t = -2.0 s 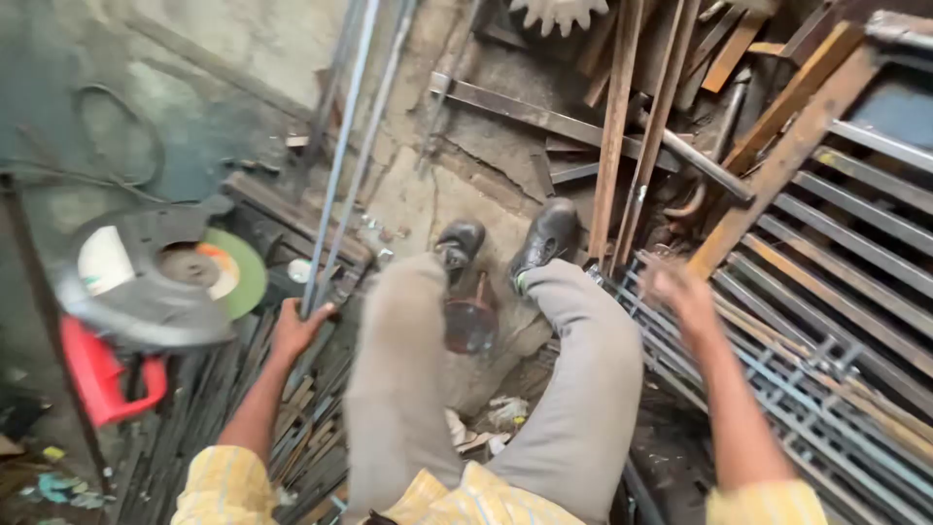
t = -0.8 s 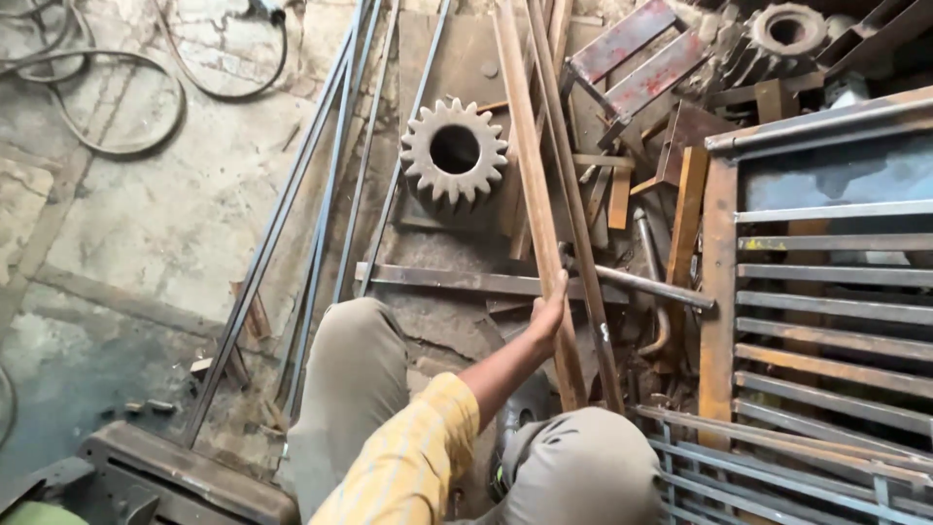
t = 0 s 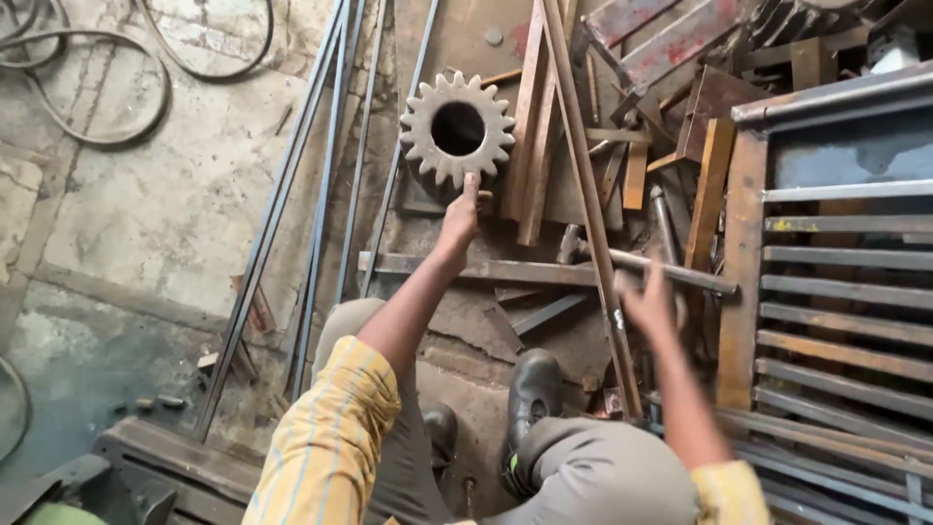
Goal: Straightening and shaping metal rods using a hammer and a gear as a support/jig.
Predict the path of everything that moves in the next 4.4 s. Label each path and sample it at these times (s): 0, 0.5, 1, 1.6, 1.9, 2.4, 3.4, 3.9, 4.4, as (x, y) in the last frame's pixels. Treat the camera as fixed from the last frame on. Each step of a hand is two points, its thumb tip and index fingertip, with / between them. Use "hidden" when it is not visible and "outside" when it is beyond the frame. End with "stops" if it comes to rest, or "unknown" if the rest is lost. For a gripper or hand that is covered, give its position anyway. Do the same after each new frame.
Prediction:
hammer with metal handle: (649, 267) (649, 267) (649, 267) (649, 267) (649, 267) (649, 267) (638, 255) (585, 259) (555, 298)
thin square steel rod: (397, 153) (397, 153) (397, 153) (397, 153) (397, 153) (397, 153) (397, 153) (400, 175) (407, 179)
long rusty angle iron: (588, 201) (582, 175) (608, 167) hidden hidden hidden hidden hidden hidden
left hand: (474, 178)/(494, 196) (573, 230)/(566, 242) (623, 218)/(614, 221) (515, 149)/(501, 144) (578, 205)/(582, 186) outside (573, 502)/(601, 477) (396, 316)/(369, 300) (405, 325)/(370, 304)
right hand: (616, 276)/(658, 246) (591, 366)/(607, 363) (591, 366)/(618, 358) (629, 203)/(629, 214) (528, 383)/(535, 379) (537, 358)/(548, 352) (705, 303)/(705, 291) (639, 277)/(623, 259) (597, 284)/(581, 267)

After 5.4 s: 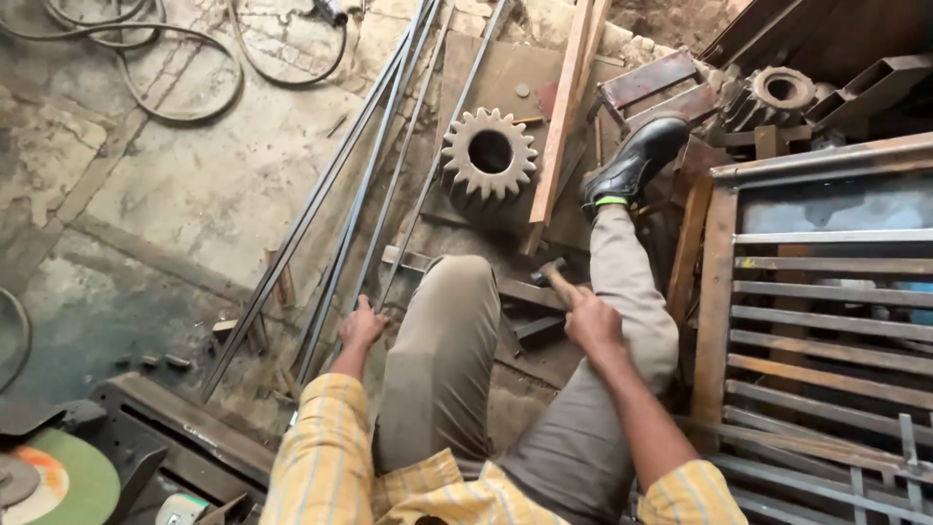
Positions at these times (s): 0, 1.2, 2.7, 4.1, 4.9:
hammer with metal handle: (566, 292) (553, 270) (567, 252) (570, 248) (549, 263)
thin square steel rod: (437, 157) (550, 74) (592, 71) (474, 147) (541, 108)
left hand: (384, 315)/(365, 301) (534, 87)/(550, 55) (563, 50)/(609, 77) (436, 256)/(431, 262) (537, 120)/(556, 133)
right hand: (573, 313)/(572, 291) (552, 329)/(562, 306) (550, 302)/(576, 289) (565, 280)/(574, 275) (548, 304)/(555, 289)

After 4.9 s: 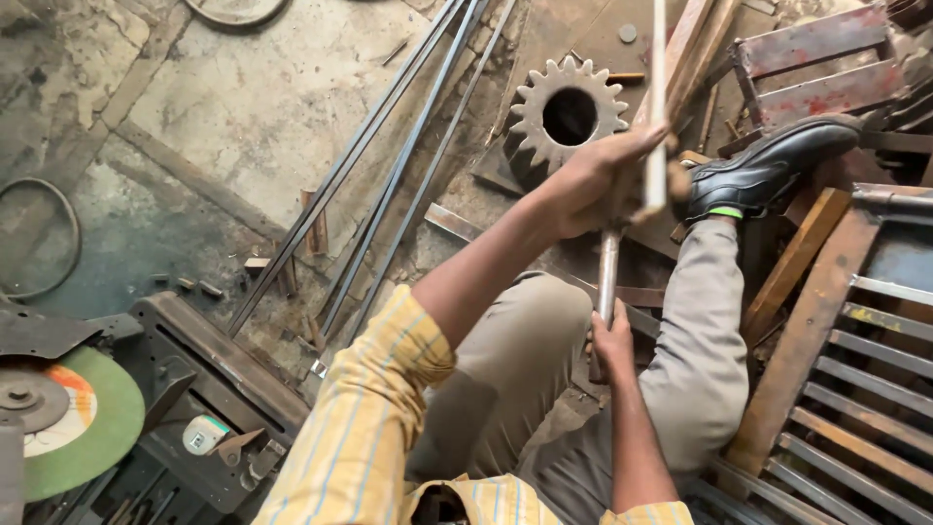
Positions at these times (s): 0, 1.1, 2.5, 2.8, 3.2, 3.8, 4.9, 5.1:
hammer with metal handle: (608, 277) (656, 250) (592, 164) (585, 211) (584, 185) (618, 181) (605, 199) (609, 209)
thin square steel rod: (657, 95) (507, 166) (513, 181) (539, 239) (726, 306) (562, 206) (503, 200) (554, 268)
left hand: (656, 129)/(676, 148) (433, 299)/(440, 320) (405, 343)/(406, 353) (508, 324)/(523, 331) (688, 261)/(740, 293) (563, 215)/(570, 234) (461, 283)/(465, 298) (568, 231)/(580, 247)
right hand: (593, 312)/(604, 294) (628, 301)/(627, 303) (583, 224)/(593, 212) (585, 247)/(591, 240) (598, 251)/(603, 244) (614, 235)/(600, 251) (598, 250)/(595, 277) (603, 259)/(602, 279)

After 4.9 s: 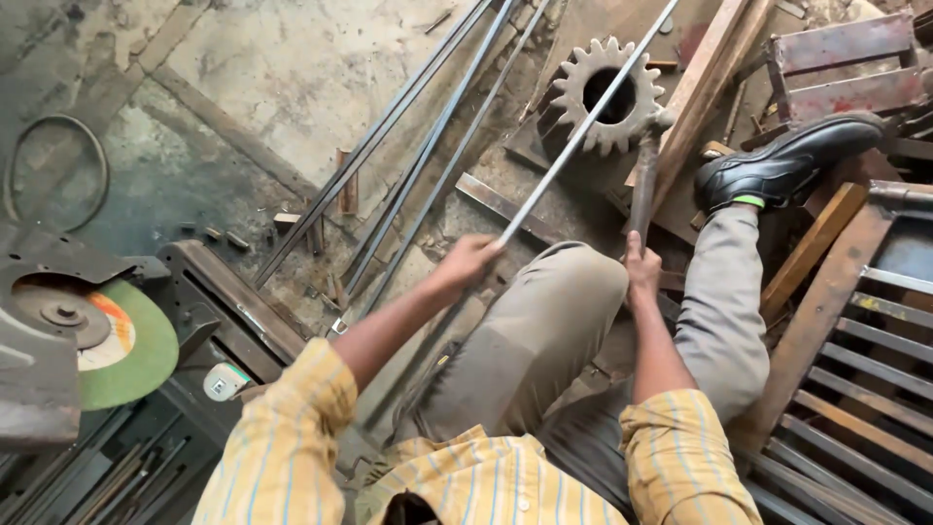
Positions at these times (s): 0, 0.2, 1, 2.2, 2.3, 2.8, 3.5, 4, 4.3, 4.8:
hammer with metal handle: (644, 182) (647, 192) (654, 192) (754, 86) (675, 115) (729, 61) (648, 170) (651, 186) (654, 151) (650, 157)
thin square steel rod: (554, 168) (608, 230) (728, 238) (524, 214) (520, 225) (502, 247) (599, 103) (852, 11) (894, 21) (893, 15)
left hand: (503, 245)/(504, 261) (629, 194)/(635, 213) (713, 129)/(751, 154) (381, 397)/(379, 407) (380, 406)/(378, 420) (364, 424)/(360, 443) (556, 170)/(560, 171) (820, 21)/(858, 15) (862, 14)/(909, 19) outside/(920, 19)
right hand: (632, 231)/(624, 258) (636, 240)/(630, 261) (648, 230)/(637, 259) (698, 160)/(674, 177) (654, 178)/(645, 188) (687, 114)/(667, 129) (645, 213)/(635, 243) (644, 220)/(632, 248) (643, 228)/(628, 243) (623, 241)/(627, 247)

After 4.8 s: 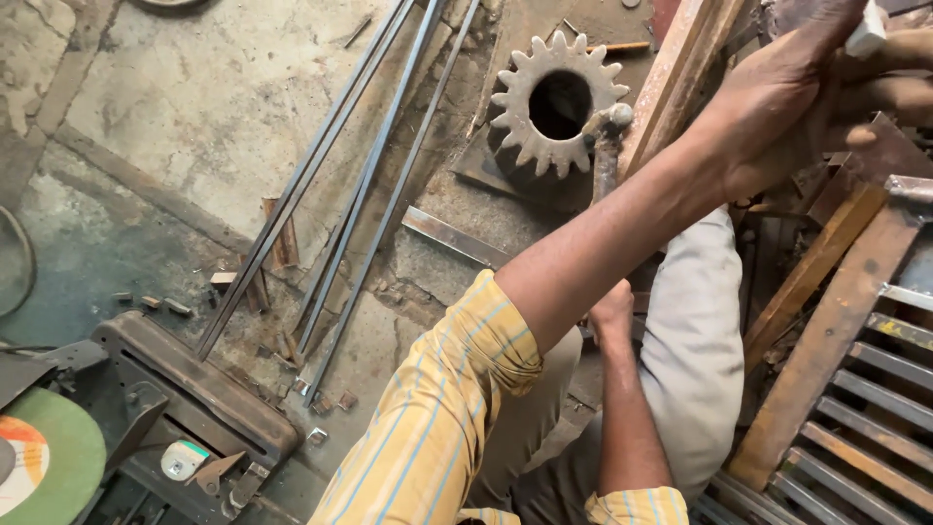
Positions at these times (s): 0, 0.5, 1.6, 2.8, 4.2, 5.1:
hammer with metal handle: (605, 175) (614, 202) (638, 146) (606, 213) (727, 116) (609, 189)
thin square steel rod: (866, 32) (622, 68) (577, 79) (747, 43) (528, 139) (569, 105)
left hand: (829, 11)/(905, 35) (632, 92)/(625, 120) (526, 158)/(518, 183) outside/(769, 12) (435, 303)/(437, 320) (513, 218)/(522, 244)
right hand: (584, 277)/(591, 280) (612, 247)/(595, 267) (618, 206)/(604, 225) (599, 242)/(594, 273) (683, 205)/(653, 210) (600, 241)/(599, 263)

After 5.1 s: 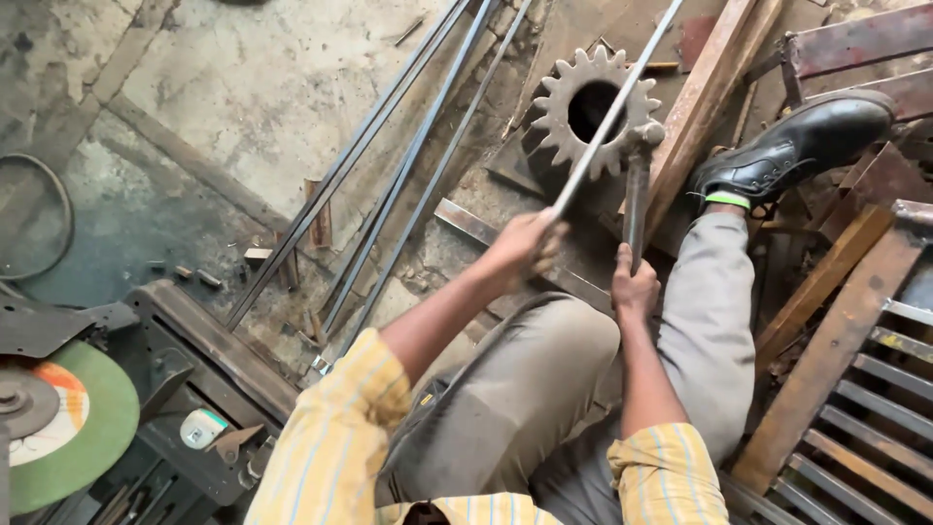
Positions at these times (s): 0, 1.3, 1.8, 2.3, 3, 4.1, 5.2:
hammer with metal handle: (636, 197) (636, 227) (651, 183) (731, 115) (622, 237) (629, 177) (648, 159)
thin square steel rod: (615, 109) (773, 85) (579, 96) (564, 134) (638, 123) (835, 78) (588, 94)
left hand: (553, 210)/(560, 235) (745, 77)/(789, 68) (510, 197)/(503, 205) (477, 278)/(473, 286) (620, 180)/(636, 174) (790, 54)/(857, 75) (520, 202)/(520, 221)
right hand: (625, 244)/(621, 267) (627, 243)/(617, 270) (639, 235)/(619, 264) (659, 197)/(647, 198) (608, 257)/(613, 265) (610, 258)/(605, 271) (626, 207)/(616, 230)

